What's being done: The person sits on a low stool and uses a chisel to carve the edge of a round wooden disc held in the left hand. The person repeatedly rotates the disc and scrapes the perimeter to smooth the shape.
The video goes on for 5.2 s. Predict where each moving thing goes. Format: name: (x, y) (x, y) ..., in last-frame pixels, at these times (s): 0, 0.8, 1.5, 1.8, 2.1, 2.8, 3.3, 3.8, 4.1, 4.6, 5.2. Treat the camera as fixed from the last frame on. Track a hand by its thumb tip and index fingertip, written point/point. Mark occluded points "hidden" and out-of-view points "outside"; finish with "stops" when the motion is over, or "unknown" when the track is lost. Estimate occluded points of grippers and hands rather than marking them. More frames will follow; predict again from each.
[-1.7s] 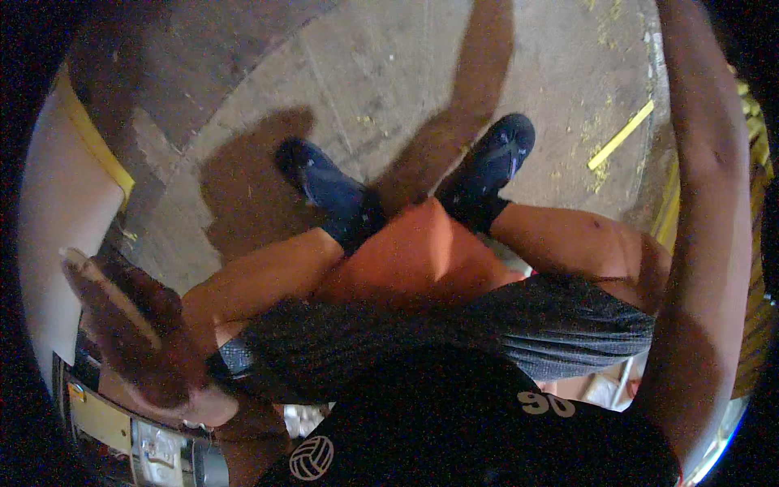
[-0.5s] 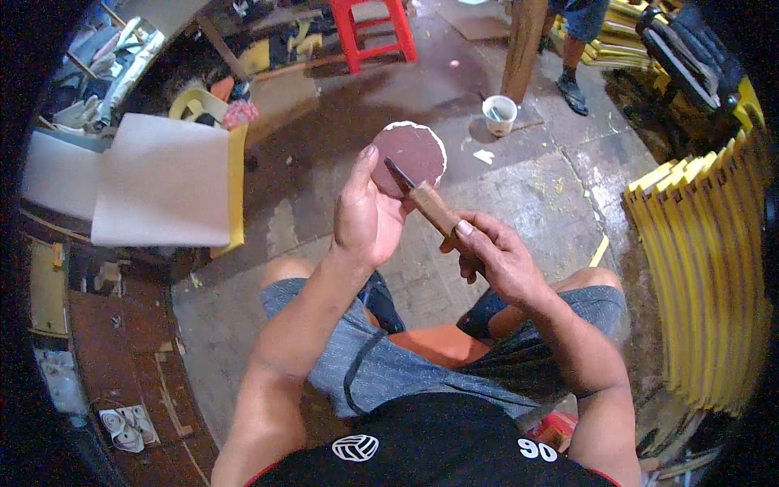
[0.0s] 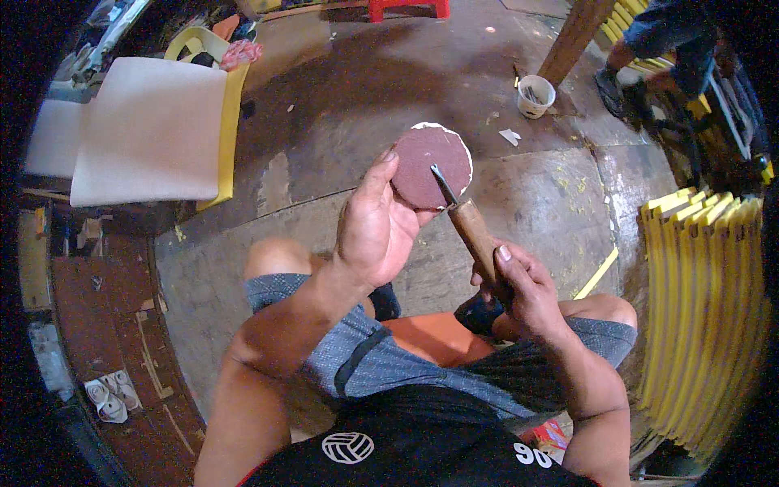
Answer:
round maroon sandpaper disc: (431, 167) (401, 175) (402, 182) (403, 184) (398, 179) (376, 163) (386, 167) (389, 174) (370, 161) (381, 174) (386, 175)
wooden-handled chisel: (469, 223) (460, 231) (445, 224) (442, 224) (439, 223) (439, 236) (445, 237) (433, 231) (437, 235) (445, 235) (446, 230)
left hand: (388, 151)/(426, 139) (350, 144)/(396, 138) (356, 151)/(401, 144) (355, 151)/(398, 141) (350, 149)/(395, 141) (338, 137)/(380, 126) (343, 140)/(383, 130) (345, 146)/(385, 134) (323, 136)/(363, 123) (331, 140)/(381, 135) (331, 142)/(384, 138)
right hand: (504, 248)/(475, 247) (495, 252)/(475, 237) (465, 268)/(466, 219) (465, 271)/(464, 221) (464, 267)/(461, 220) (461, 281)/(457, 230) (470, 277)/(461, 230) (458, 277)/(452, 230) (458, 279)/(460, 227) (475, 255)/(453, 253) (471, 267)/(471, 227)

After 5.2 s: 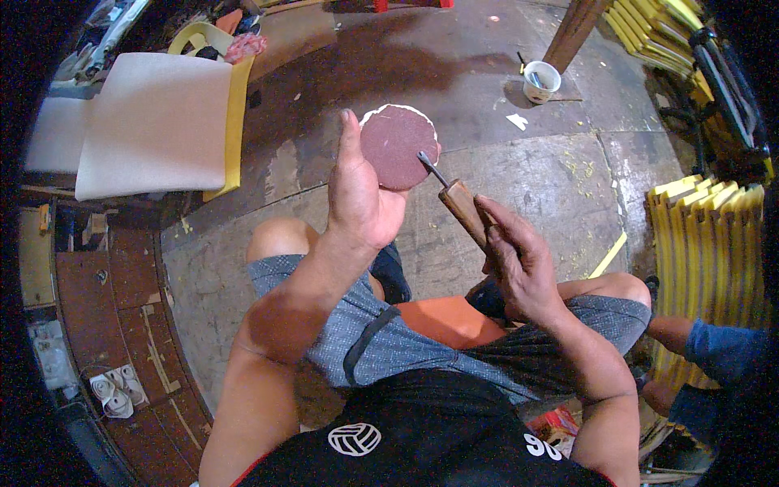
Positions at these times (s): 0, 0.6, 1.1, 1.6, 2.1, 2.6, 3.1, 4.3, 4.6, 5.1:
round maroon sandpaper disc: (399, 146) (409, 161) (400, 160) (395, 145) (396, 149) (402, 155) (404, 157) (393, 150) stops
wooden-handled chisel: (460, 202) (452, 197) (442, 200) (451, 214) (449, 218) (449, 215) (444, 206) (451, 215) (449, 215) (445, 217)
left hand: (345, 113)/(397, 111) (364, 127)/(406, 123) (361, 126)/(400, 122) (350, 112)/(395, 107) (352, 118)/(394, 109) (358, 121)/(402, 115) (358, 125)/(403, 117) (355, 118)/(396, 112) stops
right hand: (486, 239)/(484, 199) (476, 246)/(475, 194) (468, 258)/(467, 196) (477, 264)/(473, 209) (473, 264)/(471, 213) (473, 262)/(471, 211) (470, 254)/(467, 203) (477, 261)/(474, 212) (476, 263)/(472, 212) (471, 265)/(469, 214)

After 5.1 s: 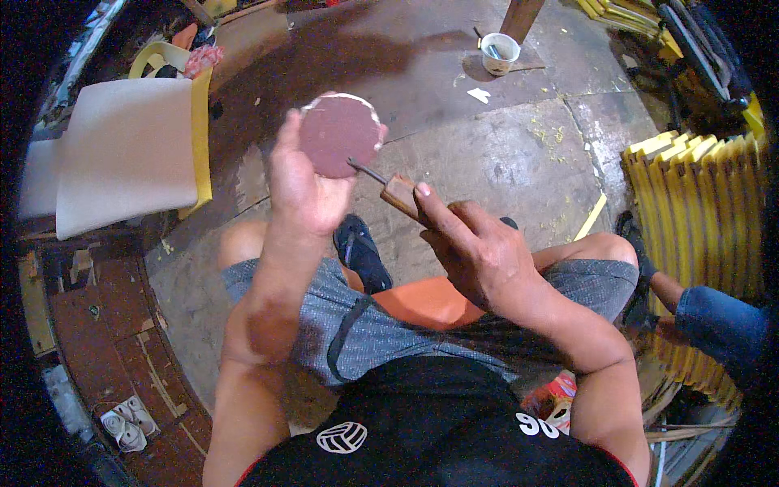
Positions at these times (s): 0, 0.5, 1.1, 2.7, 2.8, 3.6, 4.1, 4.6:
round maroon sandpaper disc: (340, 135) (359, 143) (363, 135) (350, 141) (340, 135) (347, 139) (349, 140) (341, 137)
wooden-handled chisel: (402, 195) (403, 191) (410, 193) (405, 183) (410, 188) (409, 207) (411, 207) (415, 204)
left hand: (294, 111)/(334, 95) (308, 119)/(350, 106) (313, 117)/(351, 107) (297, 117)/(336, 104) (286, 113)/(326, 98) (285, 113)/(342, 103) (292, 119)/(344, 107) (291, 117)/(340, 105)
right hand: (437, 241)/(425, 188) (441, 235)/(424, 183) (447, 231)/(428, 184) (443, 230)/(430, 178) (447, 231)/(435, 180) (444, 215)/(422, 231) (435, 224)/(420, 216) (441, 218)/(427, 213)

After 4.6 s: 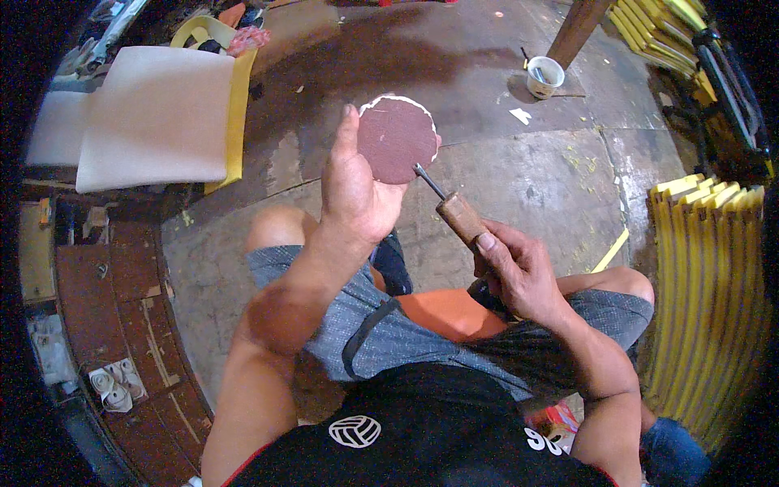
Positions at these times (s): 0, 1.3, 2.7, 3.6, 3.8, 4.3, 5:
round maroon sandpaper disc: (397, 139) (410, 144) (420, 144) (418, 132) (436, 147) (436, 148) (421, 139)
wooden-handled chisel: (459, 215) (455, 215) (463, 215) (478, 211) (476, 199) (472, 197) (467, 214)
left hand: (351, 111)/(400, 108) (354, 109)/(401, 103) (367, 113)/(414, 110) (374, 108)/(414, 107) (380, 112)/(420, 112) (386, 115)/(426, 116) (376, 118)/(416, 115)
right hand: (483, 233)/(467, 226) (479, 235)/(461, 229) (485, 236)/(470, 234) (499, 225)/(486, 221) (501, 222)/(487, 218) (496, 220)/(483, 218) (485, 228)/(474, 224)

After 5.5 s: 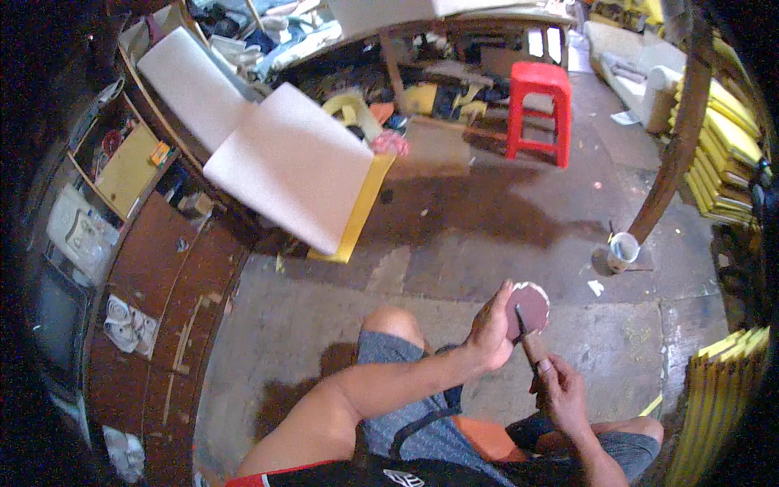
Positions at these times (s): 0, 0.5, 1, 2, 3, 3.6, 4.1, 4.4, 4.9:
round maroon sandpaper disc: (526, 310) (522, 299) (527, 310) (516, 295) (513, 293) (515, 298) (517, 301) (518, 310) (513, 304)
left hand: (504, 279)/(529, 287) (501, 270)/(525, 277) (503, 277)/(527, 284) (493, 264)/(524, 273) (489, 260)/(520, 266) (492, 262)/(522, 270) (492, 265)/(522, 275) (496, 274)/(524, 282) (497, 273)/(520, 281)
right hand: (544, 364)/(536, 362) (542, 369)/(533, 367) (543, 367)/(531, 368) (541, 370)/(532, 364) (551, 366)/(540, 363) (535, 385)/(550, 347) (531, 382)/(547, 342) (530, 377)/(545, 337) (527, 381)/(538, 343)

